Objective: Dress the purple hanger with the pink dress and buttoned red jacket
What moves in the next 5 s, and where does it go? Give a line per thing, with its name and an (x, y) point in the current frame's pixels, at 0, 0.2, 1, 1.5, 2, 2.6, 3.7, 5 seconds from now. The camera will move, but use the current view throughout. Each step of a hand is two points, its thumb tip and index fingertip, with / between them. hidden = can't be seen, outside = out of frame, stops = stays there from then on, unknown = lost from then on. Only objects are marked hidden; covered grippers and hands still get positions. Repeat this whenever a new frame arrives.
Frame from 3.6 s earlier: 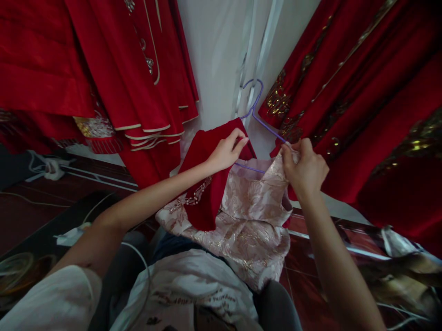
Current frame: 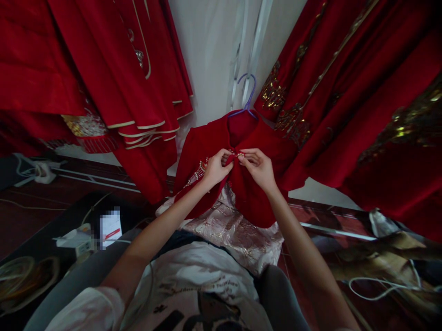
red jacket with flower buttons: (238, 173) (238, 173) (237, 172) (237, 172) (238, 172) (237, 169) (232, 164) (232, 164)
left hand: (231, 163)/(233, 157) (232, 163)/(233, 157) (233, 162)/(230, 156) (235, 160)/(236, 155) (237, 159)/(237, 158) (234, 162)/(235, 159) (216, 173)/(205, 163) (206, 183)/(208, 178)
right hand: (241, 158)/(242, 153) (240, 156)/(241, 150) (241, 158)/(241, 153) (240, 154)/(240, 149) (240, 156)/(240, 147) (238, 175)/(246, 154) (223, 181)/(228, 174) (230, 179)/(228, 178)

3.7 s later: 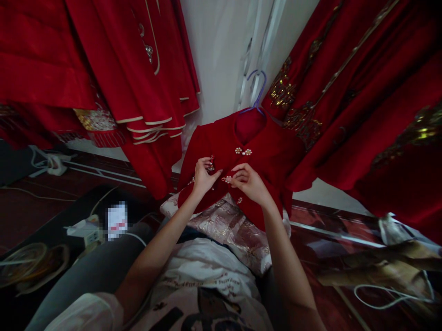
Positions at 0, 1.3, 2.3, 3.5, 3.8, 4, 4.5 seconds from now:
left hand: (221, 170)/(210, 160) (211, 181)/(213, 176) (213, 191)/(212, 188) (205, 181)/(205, 179) (216, 190)/(216, 186) stops
right hand: (229, 179)/(234, 172) (236, 177)/(233, 176) (217, 189)/(223, 185) (231, 183)/(230, 182) (225, 191)/(223, 186) (221, 190)/(223, 186) (220, 189)/(224, 187)

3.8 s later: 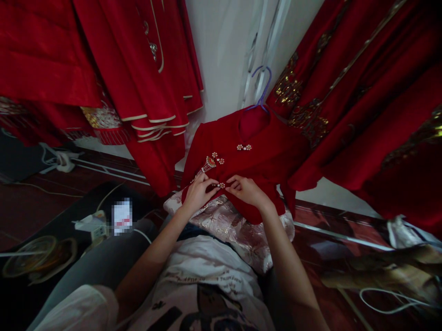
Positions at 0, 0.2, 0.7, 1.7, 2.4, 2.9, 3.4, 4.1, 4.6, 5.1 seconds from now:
pink brocade dress: (229, 222) (229, 222) (229, 222) (229, 222) (229, 222) (238, 199) (243, 202) (242, 201) (242, 206) (245, 212)
red jacket with flower buttons: (243, 163) (243, 162) (244, 163) (254, 165) (257, 163) (256, 126) (233, 144) (199, 171) stops
left hand: (219, 188)/(219, 184) (219, 188)/(219, 185) (219, 185)/(220, 186) (244, 153)/(245, 146) (242, 144)/(246, 132) (198, 126)/(202, 119) unknown
right hand: (227, 189)/(226, 184) (224, 188)/(226, 185) (223, 187)/(227, 186) (236, 195)/(239, 193) (253, 137)/(253, 131) (289, 133)/(299, 126) (320, 127)/(314, 146) (318, 156)/(316, 158) (295, 167)/(293, 170) (316, 169)/(314, 170)

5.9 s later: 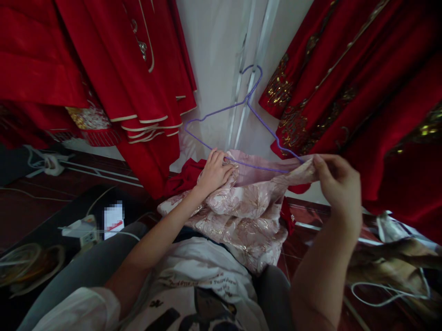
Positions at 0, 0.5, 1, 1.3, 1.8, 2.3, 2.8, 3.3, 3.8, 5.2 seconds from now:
purple hanger: (247, 100) (251, 99) (256, 99) (256, 100) (256, 99) (257, 99) (256, 98) stops
pink brocade dress: (240, 211) (241, 211) (239, 206) stops
red jacket with flower buttons: (188, 176) (188, 176) (188, 176) (188, 176) (188, 176) (188, 176) (188, 176) (188, 176) (188, 176) (184, 140)
left hand: (234, 169)/(234, 166) (245, 171)/(244, 169) (210, 148)/(208, 149) (184, 141)/(183, 141) (185, 140)/(187, 142) (189, 127)/(191, 130) (184, 131)/(185, 133) (178, 132)/(180, 133) (201, 120)/(201, 123) (203, 98)/(204, 99)
right hand: (318, 159)/(314, 157) (280, 138)/(278, 138) (295, 132)/(294, 134) (297, 131)/(297, 132) (297, 131)/(296, 133) (298, 131)/(297, 133) (297, 132)/(296, 133) (298, 131)/(297, 132) (296, 134)/(295, 134) (293, 133)/(293, 134)

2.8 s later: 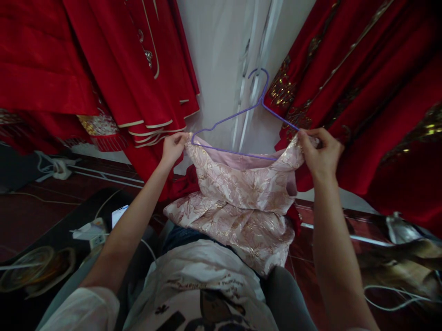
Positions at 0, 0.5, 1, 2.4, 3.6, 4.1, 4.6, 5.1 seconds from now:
pink brocade dress: (242, 206) (242, 207) (241, 207) (245, 206) (233, 218) stops
red jacket with flower buttons: (184, 185) (184, 185) (184, 185) (195, 148) (214, 161) (243, 133) (248, 136) (247, 145)
left hand: (189, 135)/(191, 136) (184, 136)/(186, 137) (206, 125)/(206, 127) (209, 103)/(209, 104) (226, 138)/(222, 137) (223, 140)/(221, 137) (225, 142)/(222, 140) (224, 148)/(226, 143)
right hand: (302, 133)/(301, 134) (303, 133)/(302, 134) (301, 135)/(300, 136) (298, 135)/(298, 136) (260, 137)/(264, 132) (331, 135)/(322, 125) (321, 166)/(310, 163) (246, 173)/(240, 165)

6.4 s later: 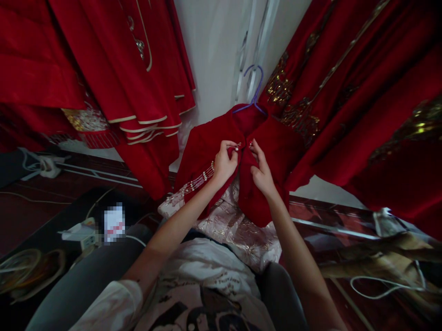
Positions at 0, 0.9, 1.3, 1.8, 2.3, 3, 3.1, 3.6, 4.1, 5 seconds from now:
left hand: (234, 152)/(236, 145) (239, 149)/(242, 147) (248, 152)/(248, 151) (251, 154)/(248, 153) (248, 154)/(248, 153) (236, 164)/(240, 173) (232, 167)/(234, 174) (218, 170)/(212, 161) (220, 169)/(218, 163) (220, 166)/(218, 163)
right hand: (250, 164)/(254, 140) (250, 148)/(250, 141) (253, 149)/(251, 139) (253, 150)/(253, 141) (243, 169)/(253, 141) (246, 183)/(238, 177) (242, 179)/(240, 175) (234, 177)/(240, 169) (225, 167)/(223, 161) (224, 165)/(221, 162)

